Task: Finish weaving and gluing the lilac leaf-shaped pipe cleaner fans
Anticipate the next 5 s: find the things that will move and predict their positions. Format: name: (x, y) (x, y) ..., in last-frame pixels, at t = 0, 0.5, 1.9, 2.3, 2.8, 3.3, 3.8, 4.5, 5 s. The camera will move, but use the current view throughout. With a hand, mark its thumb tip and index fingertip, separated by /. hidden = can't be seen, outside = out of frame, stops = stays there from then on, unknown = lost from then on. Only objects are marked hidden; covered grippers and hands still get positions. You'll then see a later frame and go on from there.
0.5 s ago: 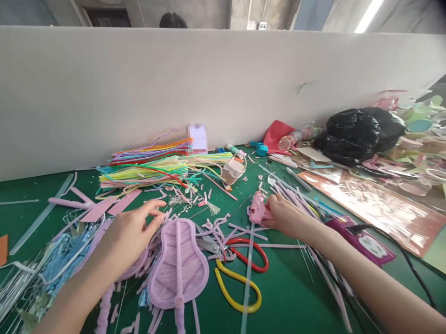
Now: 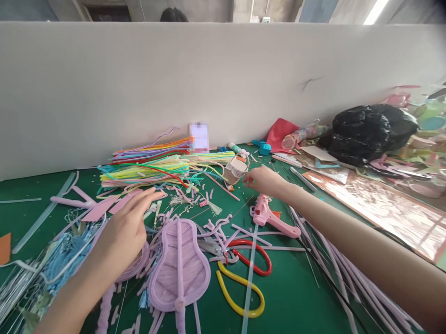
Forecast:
lilac leaf-shaped pipe cleaner fan: (180, 267) (180, 267) (178, 272) (175, 273) (174, 272) (171, 273) (170, 273) (171, 272) (173, 275)
left hand: (143, 213)/(163, 194) (155, 208)/(162, 205) (184, 235)/(176, 224) (184, 235)/(176, 224) (183, 233)/(178, 221) (182, 235)/(176, 223) (182, 235)/(177, 223) (177, 229)/(173, 228) (168, 218)/(166, 222)
right hand: (248, 185)/(245, 184) (242, 186)/(240, 187) (182, 220)/(179, 222) (186, 219)/(178, 219) (182, 218)/(177, 218) (181, 219)/(178, 219) (181, 218)/(177, 219) (222, 203)/(225, 203) (239, 196)/(236, 193)

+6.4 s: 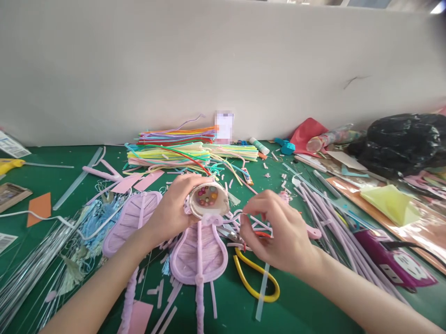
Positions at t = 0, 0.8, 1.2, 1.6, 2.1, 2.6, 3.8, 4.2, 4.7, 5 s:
small beige cup of beads: (208, 201) (217, 215) (218, 215) (218, 213) (218, 212) (216, 212) (214, 220) (216, 219) (220, 219) (219, 217)
left hand: (210, 209)/(212, 183) (214, 213)/(222, 193) (213, 214)/(223, 194) (210, 212)/(224, 195) (212, 211)/(224, 192) (205, 212)/(221, 196) (208, 220)/(218, 207) (209, 221)/(221, 204) (211, 221)/(224, 204) (205, 221)/(223, 203)
right hand: (246, 217)/(241, 216) (225, 226)/(210, 210) (229, 224)/(210, 211) (242, 236)/(215, 217) (251, 223)/(227, 224) (230, 217)/(223, 217) (226, 221)/(215, 213) (225, 216)/(223, 220) (227, 216)/(226, 228) (229, 215)/(228, 231)

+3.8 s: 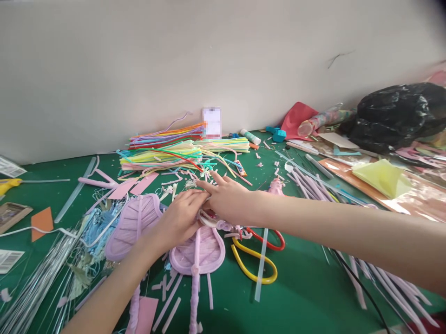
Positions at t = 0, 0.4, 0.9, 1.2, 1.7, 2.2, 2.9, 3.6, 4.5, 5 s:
lilac leaf-shaped pipe cleaner fan: (198, 244) (198, 244) (198, 244) (198, 244) (198, 244) (198, 244) (198, 244) (198, 244) (200, 243) (198, 259)
small beige cup of beads: (208, 214) (210, 213) (214, 213) (213, 211) (211, 210) (208, 205) (236, 174) (253, 154) stops
tiny pale lilac bead: hidden hidden hidden hidden hidden hidden hidden (274, 229) (218, 213) (200, 208)
left hand: (203, 216)/(211, 202) (204, 216)/(213, 198) (206, 216)/(216, 199) (201, 216)/(215, 198) (203, 216)/(214, 197) (204, 211)/(210, 191) unknown
right hand: (220, 214)/(210, 207) (219, 210)/(218, 214) (220, 209)/(221, 221) (222, 208)/(223, 223) (216, 209)/(212, 215) (222, 220)/(219, 213) (273, 219)/(270, 224) (277, 240)/(271, 228) (207, 204)/(201, 204) (204, 209)/(199, 206)

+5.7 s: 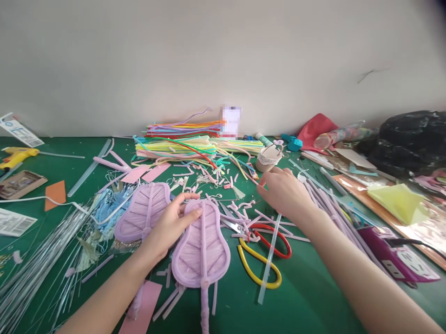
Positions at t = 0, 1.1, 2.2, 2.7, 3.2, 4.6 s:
lilac leaf-shaped pipe cleaner fan: (202, 245) (205, 244) (211, 242) stops
left hand: (204, 209)/(199, 198) (203, 209)/(201, 200) (201, 206)/(201, 200) (202, 207)/(202, 200) (200, 204)/(200, 198) (219, 223)/(218, 202)
right hand: (260, 184)/(260, 187) (303, 205)/(309, 216) (227, 185)/(230, 185) (232, 189)/(231, 188) (276, 170)/(278, 165) (227, 200)/(225, 208)

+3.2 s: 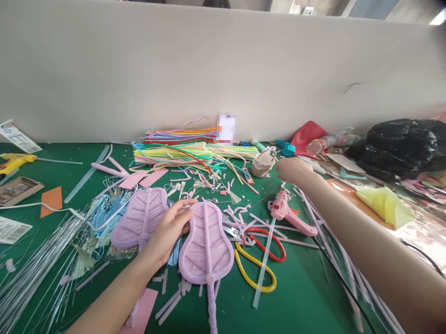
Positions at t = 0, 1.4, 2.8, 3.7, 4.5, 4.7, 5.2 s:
left hand: (197, 209)/(197, 203) (215, 227)/(214, 207) (214, 217)/(214, 220) (214, 225)/(214, 229) (205, 216)/(210, 214) (204, 218)/(206, 212) (205, 225)/(211, 223)
right hand: (271, 175)/(273, 171) (222, 205)/(221, 212) (215, 222)/(212, 219) (215, 229)/(212, 228) (217, 222)/(217, 222) (216, 221)/(216, 221) (211, 227)/(210, 226)

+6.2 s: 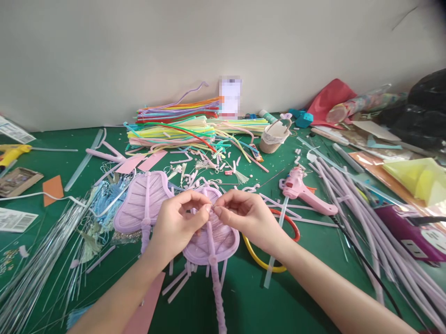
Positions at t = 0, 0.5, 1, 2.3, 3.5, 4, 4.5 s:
lilac leaf-shaped pipe cleaner fan: (211, 229) (211, 229) (211, 229) (210, 229) (207, 233) (206, 234) (211, 242)
left hand: (212, 206)/(209, 208) (210, 205)/(213, 204) (208, 205)/(209, 213) (204, 188)/(208, 187) (195, 192)/(197, 191) (199, 187)/(200, 191) (203, 192)/(205, 196)
right hand: (211, 213)/(216, 213) (214, 210)/(216, 212) (214, 216)/(218, 215) (266, 176)/(261, 175) (206, 195)/(204, 190) (209, 187)/(206, 188) (203, 193)/(207, 193)

